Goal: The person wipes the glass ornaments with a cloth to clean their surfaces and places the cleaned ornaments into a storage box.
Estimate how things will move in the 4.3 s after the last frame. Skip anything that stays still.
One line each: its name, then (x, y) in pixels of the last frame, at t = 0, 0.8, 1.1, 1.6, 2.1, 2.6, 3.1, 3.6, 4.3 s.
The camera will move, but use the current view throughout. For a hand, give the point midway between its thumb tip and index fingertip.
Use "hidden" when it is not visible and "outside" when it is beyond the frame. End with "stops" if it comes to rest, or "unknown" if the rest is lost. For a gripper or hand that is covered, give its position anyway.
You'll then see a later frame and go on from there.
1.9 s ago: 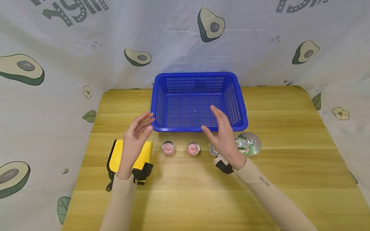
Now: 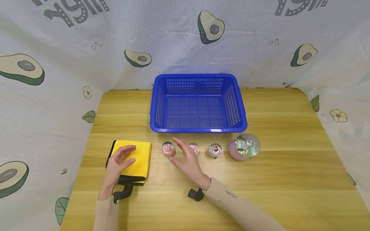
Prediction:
yellow cloth with black trim: (130, 162) (130, 162) (130, 162) (130, 161) (131, 161) (134, 163) (146, 157) (152, 152) (170, 155)
small snow globe with pink base: (168, 150) (168, 150) (168, 150) (168, 149) (168, 150) (168, 152) (175, 144) (175, 145) (181, 147)
left hand: (139, 154) (145, 158) (147, 160) (149, 160) (150, 162) (149, 161) (146, 148) (152, 143) (172, 146)
right hand: (177, 149) (175, 149) (174, 149) (174, 149) (173, 151) (173, 154) (181, 146) (184, 148) (186, 148)

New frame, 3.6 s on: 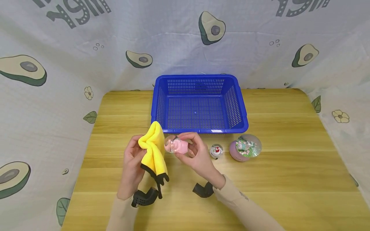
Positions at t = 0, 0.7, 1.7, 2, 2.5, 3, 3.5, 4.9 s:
yellow cloth with black trim: (154, 153) (171, 155) (178, 154) (176, 157) (172, 155) (172, 155) (175, 157) (169, 157)
small snow globe with pink base: (176, 145) (182, 148) (190, 153) (186, 150) (183, 150) (184, 154) (188, 149) (182, 158)
left hand: (153, 144) (173, 146) (186, 160) (182, 155) (173, 143) (175, 144) (182, 157) (170, 145)
right hand: (185, 148) (187, 148) (194, 148) (193, 151) (189, 154) (190, 157) (196, 147) (187, 164)

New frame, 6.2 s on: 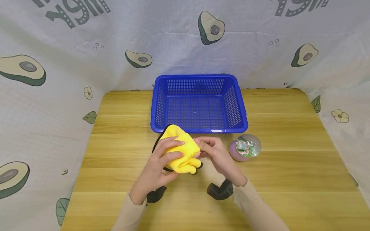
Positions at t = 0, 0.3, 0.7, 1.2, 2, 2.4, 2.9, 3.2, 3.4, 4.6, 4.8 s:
yellow cloth with black trim: (179, 150) (182, 151) (177, 155) (173, 158) (173, 158) (174, 157) (166, 149) (168, 149) (168, 149) (170, 150) (171, 150)
small snow globe with pink base: (197, 150) (195, 152) (188, 149) (183, 151) (185, 153) (187, 150) (192, 142) (195, 141) (200, 137) (195, 141) (194, 143)
left hand: (187, 163) (188, 158) (184, 152) (179, 147) (176, 147) (180, 153) (166, 149) (167, 148) (167, 147) (171, 148) (172, 149)
right hand: (199, 143) (199, 143) (196, 145) (191, 152) (192, 157) (196, 150) (208, 142) (211, 141) (213, 135) (203, 144) (202, 145)

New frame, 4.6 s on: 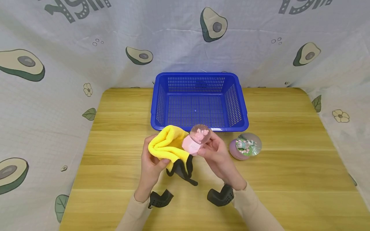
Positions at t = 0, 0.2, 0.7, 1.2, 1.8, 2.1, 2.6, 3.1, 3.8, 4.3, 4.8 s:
yellow cloth with black trim: (171, 148) (172, 148) (176, 150) (177, 154) (184, 152) (181, 152) (175, 157) (176, 157) (181, 148) (179, 158) (178, 162)
small snow globe with pink base: (196, 139) (195, 142) (191, 146) (189, 150) (194, 149) (194, 150) (189, 152) (190, 152) (201, 148) (193, 150) (191, 157)
left hand: (172, 146) (173, 147) (180, 146) (182, 143) (192, 155) (190, 153) (181, 145) (182, 146) (195, 157) (186, 147) (180, 146)
right hand: (204, 142) (203, 144) (198, 146) (197, 153) (200, 148) (196, 147) (193, 155) (195, 154) (202, 143) (197, 149) (194, 163)

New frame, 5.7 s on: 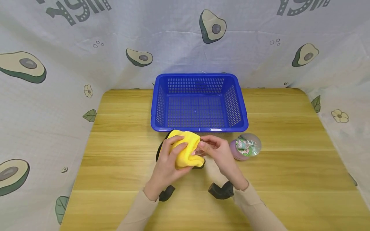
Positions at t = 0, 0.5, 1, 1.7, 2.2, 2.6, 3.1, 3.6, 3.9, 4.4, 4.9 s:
yellow cloth with black trim: (184, 150) (182, 160) (182, 165) (185, 155) (181, 156) (172, 155) (163, 160) (160, 162) (160, 163) (159, 165) (155, 166)
small snow globe with pink base: (200, 150) (192, 151) (190, 156) (194, 148) (191, 145) (191, 137) (186, 114) (179, 99) (178, 95) (176, 94) (174, 96)
left hand: (196, 156) (187, 148) (184, 151) (194, 156) (188, 151) (175, 149) (164, 153) (161, 156) (162, 157) (161, 158) (157, 160)
right hand: (205, 143) (197, 148) (197, 159) (200, 143) (198, 143) (197, 133) (192, 109) (186, 93) (184, 88) (181, 88) (180, 92)

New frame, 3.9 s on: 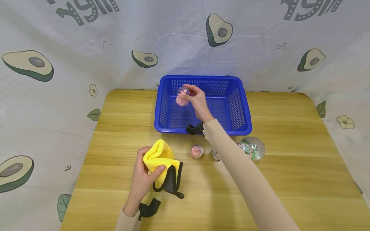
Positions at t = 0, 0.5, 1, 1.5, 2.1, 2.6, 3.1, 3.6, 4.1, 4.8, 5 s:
small snow globe with pink base: (183, 97) (181, 96) (178, 98) (177, 103) stops
right hand: (189, 90) (186, 90) (184, 93) (182, 99) (183, 99) (184, 92) (189, 85) (195, 91) (201, 110) (210, 146) (209, 149)

